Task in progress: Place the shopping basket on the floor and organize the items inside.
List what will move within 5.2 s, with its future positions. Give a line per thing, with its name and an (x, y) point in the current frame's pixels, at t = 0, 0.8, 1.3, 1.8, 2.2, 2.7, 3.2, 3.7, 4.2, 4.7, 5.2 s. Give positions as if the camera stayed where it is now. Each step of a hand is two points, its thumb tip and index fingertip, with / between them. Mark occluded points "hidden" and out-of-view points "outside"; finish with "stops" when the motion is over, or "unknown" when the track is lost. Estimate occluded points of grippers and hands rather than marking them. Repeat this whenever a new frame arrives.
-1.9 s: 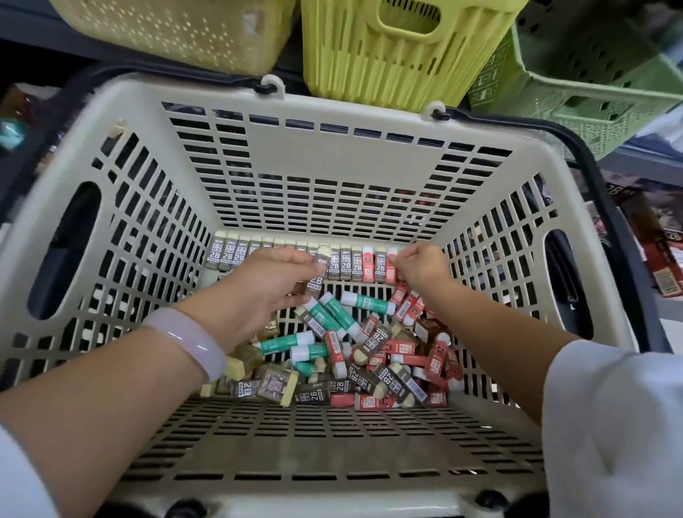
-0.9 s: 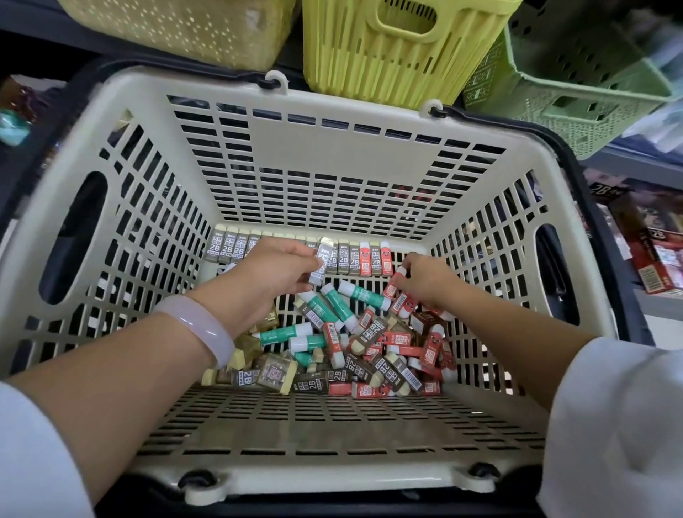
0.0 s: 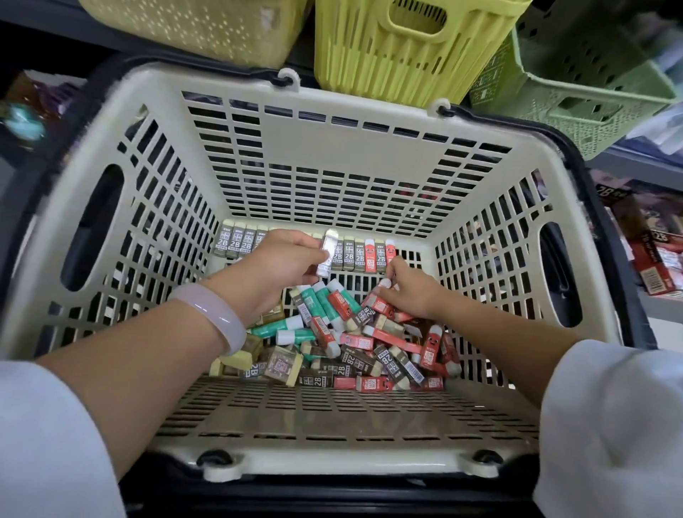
brown 2B pencil lead case: (327, 253) hidden hidden hidden hidden hidden hidden (307, 259) (317, 258) (352, 243) (423, 258)
red pencil lead case: hidden hidden (368, 262) (355, 254) (331, 251) (405, 259) (403, 256) stops
red pencil lead case: hidden hidden (326, 267) (330, 262) (301, 224) (307, 247) (326, 246) (411, 256) stops
red pencil lead case: hidden hidden (312, 261) (316, 253) (289, 223) (290, 233) (295, 233) (298, 238) (301, 244) (312, 255) (307, 263)
left hand: (328, 254)/(329, 251) (357, 236)/(360, 264) (348, 275)/(345, 273) (360, 266)/(358, 261) (316, 250)/(304, 229) (317, 243)/(315, 242) (333, 249)/(325, 241) (324, 250)/(313, 243) (330, 250)/(322, 249) (336, 262)/(339, 254) (325, 250)/(324, 250)
right hand: (372, 287)/(387, 281) (333, 242)/(332, 236) (358, 237)/(348, 235) (353, 223)/(353, 206) (339, 255)/(333, 251) (413, 265)/(413, 269) (352, 235)/(344, 242) (412, 251)/(414, 248) (413, 267)/(407, 257) (356, 232)/(352, 242) (432, 264)/(433, 252)

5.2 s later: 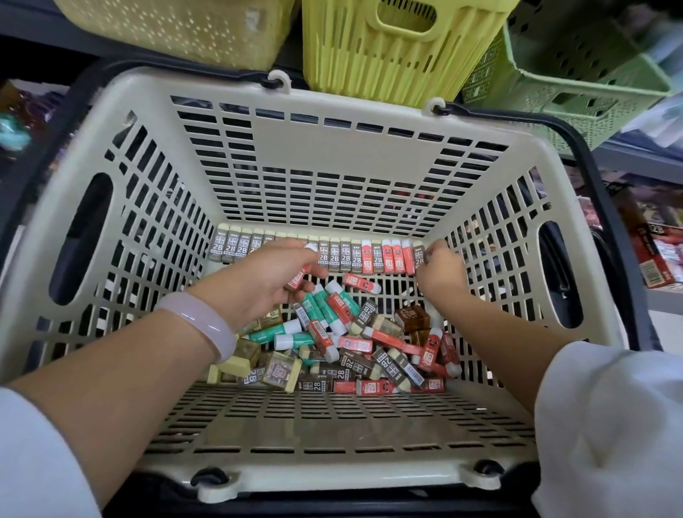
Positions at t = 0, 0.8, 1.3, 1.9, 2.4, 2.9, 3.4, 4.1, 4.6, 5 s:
red pencil lead case: (302, 268) (305, 274) (305, 273) (303, 271) (278, 248) (211, 253) (224, 244) (231, 232) (225, 236) (225, 236)
red pencil lead case: (361, 283) (361, 283) (361, 283) (356, 281) (329, 242) (220, 232) (213, 234) stops
left hand: (320, 255)/(319, 254) (324, 269)/(319, 258) (323, 267)/(321, 259) (316, 254)/(314, 251) (278, 255)/(276, 244) (210, 267)/(208, 255) (225, 261)/(219, 246) (228, 242)/(229, 239) (301, 293)/(299, 297) (299, 320)/(298, 315)
right hand: (429, 265)/(430, 252) (412, 262)/(418, 259) (418, 264)/(417, 266) (370, 280)/(370, 277) (338, 236)/(333, 232) (223, 233)/(225, 226) (213, 237)/(212, 244) (236, 232)/(235, 217) (349, 315)/(343, 306) (344, 386)/(323, 342)

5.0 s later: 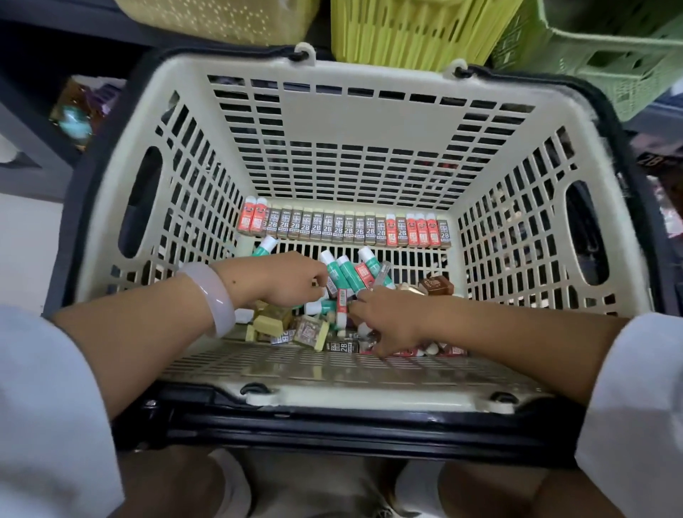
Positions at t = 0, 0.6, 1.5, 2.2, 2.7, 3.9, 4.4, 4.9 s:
red pencil lead case: hidden hidden (316, 211) (267, 212) (265, 206) stops
brown 2B pencil lead case: hidden hidden (299, 205) (276, 212) (262, 216) (270, 211) stops
brown 2B pencil lead case: hidden hidden (277, 180) (238, 205) (241, 195) hidden (284, 212) (286, 212)
left hand: (327, 287)/(327, 284) (324, 282)/(327, 275) (309, 188)/(316, 197) (251, 231)/(261, 227) (262, 219)/(264, 217) (258, 222)/(257, 213) (271, 211)/(274, 214) (295, 233)/(300, 237)
right hand: (369, 352)/(350, 312) (357, 346)/(354, 326) (303, 179)/(300, 188) (277, 197)/(272, 196) (264, 208)/(256, 209) (275, 211)/(278, 203) (298, 216)/(291, 213) (322, 267)/(307, 255)

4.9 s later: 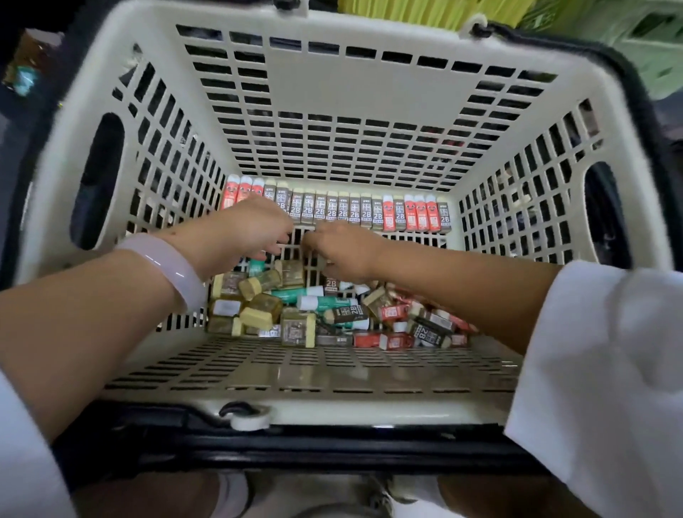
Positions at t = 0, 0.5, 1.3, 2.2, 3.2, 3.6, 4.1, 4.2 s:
brown 2B pencil lead case: hidden hidden hidden (335, 298) (305, 200) (293, 197) stops
brown 2B pencil lead case: hidden hidden (324, 270) (284, 213) (301, 204) (307, 201) stops
brown 2B pencil lead case: hidden (322, 265) (300, 233) (267, 208) (267, 201) (275, 202) (294, 208) (319, 202)
left hand: (291, 220)/(297, 224) (323, 257)/(321, 246) (322, 248)/(317, 263) (279, 222)/(260, 206) (281, 211)/(272, 203) (279, 218)/(266, 197) (291, 211)/(282, 205) (280, 204)/(277, 204)
right hand: (321, 257)/(304, 243) (329, 250)/(321, 242) (319, 274)/(325, 266) (324, 289)/(324, 284) (301, 183)/(316, 183) (321, 193)/(312, 184) (293, 189)/(299, 185) (320, 185)/(328, 187)

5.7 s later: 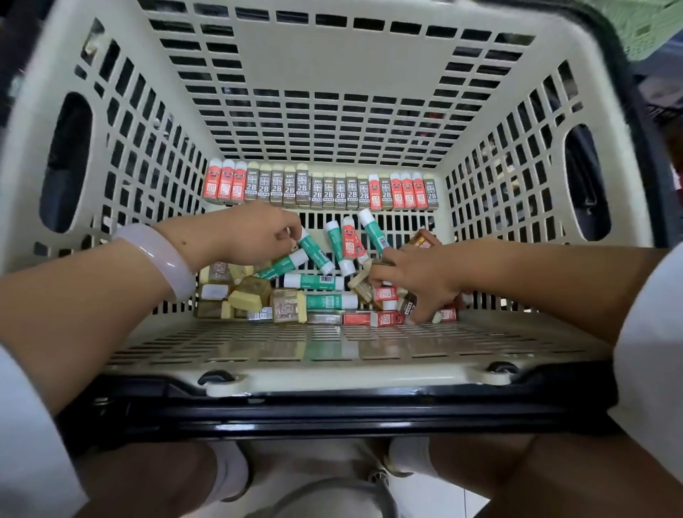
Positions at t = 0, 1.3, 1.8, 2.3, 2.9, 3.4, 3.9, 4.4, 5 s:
brown 2B pencil lead case: hidden hidden (344, 156) (321, 179) (315, 174) (308, 170) stops
brown 2B pencil lead case: hidden (308, 196) (307, 211) (274, 225) (285, 211) (339, 179) (331, 176) (322, 171) (322, 171)
red pencil lead case: hidden hidden hidden hidden hidden (274, 185) (281, 172) (351, 177) (330, 165)
red pencil lead case: hidden hidden hidden hidden hidden (276, 222) (285, 216) (284, 207) (299, 199)
brown 2B pencil lead case: hidden (294, 179) (296, 174) (267, 193) (269, 178) (259, 181) (267, 179) (271, 184) (279, 183)
red pencil lead case: hidden (300, 232) (287, 238) (257, 248) (276, 236) (258, 241) (268, 234) (263, 236) (278, 228)
amber box with yellow cap: hidden (326, 228) (318, 238) (308, 247) (296, 257) stops
left hand: (296, 235)/(299, 238) (303, 141)/(348, 181) (341, 187)/(342, 198) (300, 206)/(279, 208) (300, 189)/(303, 193) (284, 191)/(261, 184) (296, 198)/(269, 178) (291, 196)/(260, 176) (297, 199)/(297, 190)
right hand: (407, 323)/(364, 274) (290, 153)/(278, 165) (332, 166)/(345, 119) (315, 173)/(325, 182) (287, 182)/(280, 181) (346, 155)/(345, 159) (319, 161)/(311, 154) (349, 175)/(362, 182) (304, 182)/(299, 189)

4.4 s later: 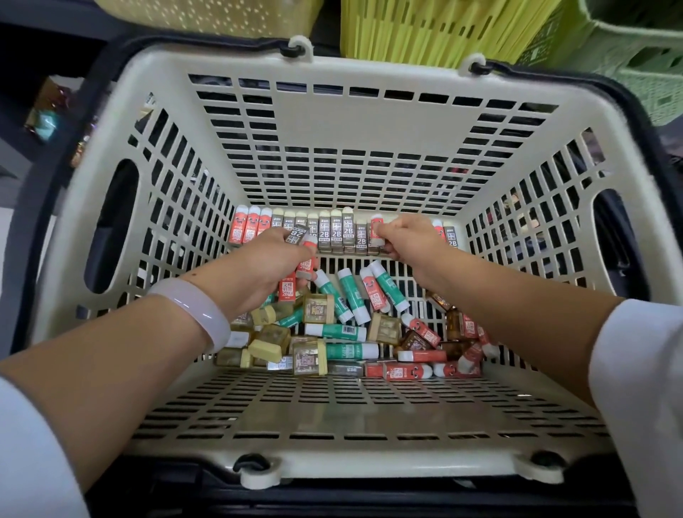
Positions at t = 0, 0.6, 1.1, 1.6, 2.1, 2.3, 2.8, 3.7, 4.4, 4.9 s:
red pencil lead case: (376, 232) (359, 224) stops
red pencil lead case: (307, 256) (323, 250) (379, 227) (375, 227) stops
brown 2B pencil lead case: (296, 235) (305, 235) (305, 238) (331, 237) (395, 230) (387, 227) stops
red pencil lead case: (287, 287) (302, 280) (285, 289) (293, 286) (304, 275) (304, 271) (319, 255) (400, 226) stops
left hand: (316, 249)/(285, 226) (323, 252)/(321, 241) (323, 250)/(295, 235) (332, 248)/(333, 249) (310, 259)/(307, 240) (307, 247)/(302, 224) (308, 238)/(301, 222) (308, 236)/(316, 233) (301, 267)/(306, 251) (264, 252)/(262, 250)
right hand: (372, 225)/(384, 234) (330, 235)/(324, 241) (381, 214)/(384, 208) (336, 223)/(328, 217) (398, 227)/(403, 228) (397, 227)/(395, 224) (387, 232)/(386, 226) (405, 216)/(405, 220) (320, 255)/(308, 236) (315, 258)/(296, 244)

